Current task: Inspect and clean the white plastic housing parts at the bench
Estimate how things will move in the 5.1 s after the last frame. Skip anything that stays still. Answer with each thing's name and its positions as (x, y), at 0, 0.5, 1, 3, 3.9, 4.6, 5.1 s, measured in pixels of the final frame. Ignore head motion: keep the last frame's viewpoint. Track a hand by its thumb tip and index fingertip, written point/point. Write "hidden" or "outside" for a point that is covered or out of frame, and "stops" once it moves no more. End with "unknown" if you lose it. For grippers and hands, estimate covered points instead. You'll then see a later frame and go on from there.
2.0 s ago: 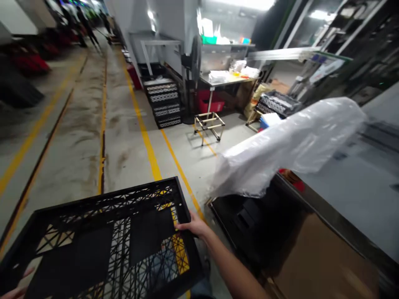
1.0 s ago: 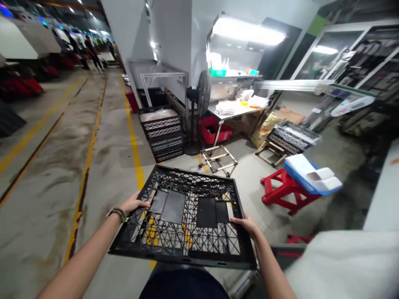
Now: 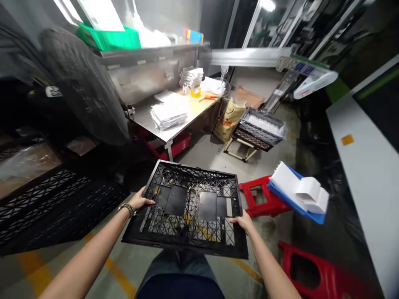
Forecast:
black plastic folding crate: (190, 208) (186, 191) (185, 195) hidden hidden hidden hidden
left hand: (156, 202)/(153, 188) (161, 190)/(156, 183) (158, 188)/(153, 182) outside unknown
right hand: (230, 211)/(231, 211) (215, 197)/(218, 189) (199, 203)/(200, 199) unknown

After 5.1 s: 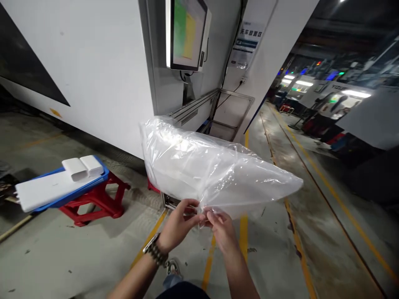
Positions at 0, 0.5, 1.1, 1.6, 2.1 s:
clear plastic liner bag: (209, 170) (206, 191) (199, 200) (198, 207) (180, 195)
left hand: (204, 213)/(200, 205) (216, 277)/(207, 259) outside/(201, 279) (174, 235)/(170, 239) (153, 258)/(153, 250)
right hand: (207, 212)/(203, 212) (206, 261)/(213, 264) (209, 286)/(215, 271) (226, 288)/(225, 262) (168, 284)/(176, 257)

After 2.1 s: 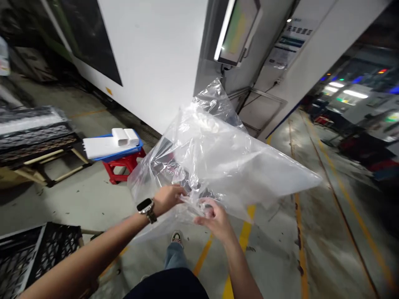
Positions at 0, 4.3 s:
clear plastic liner bag: (209, 162) outside

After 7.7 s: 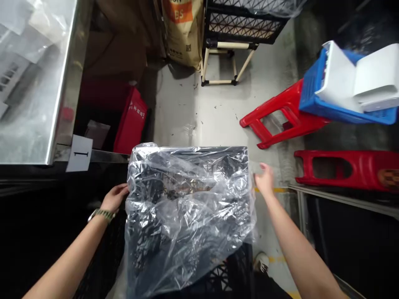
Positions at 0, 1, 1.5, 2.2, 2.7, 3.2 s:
clear plastic liner bag: (189, 212) (192, 212) (187, 218) (183, 223) (187, 213) (187, 222)
right hand: (256, 168)/(260, 162) outside outside (199, 219)/(202, 217) (203, 163)/(203, 163) (192, 206)/(194, 204)

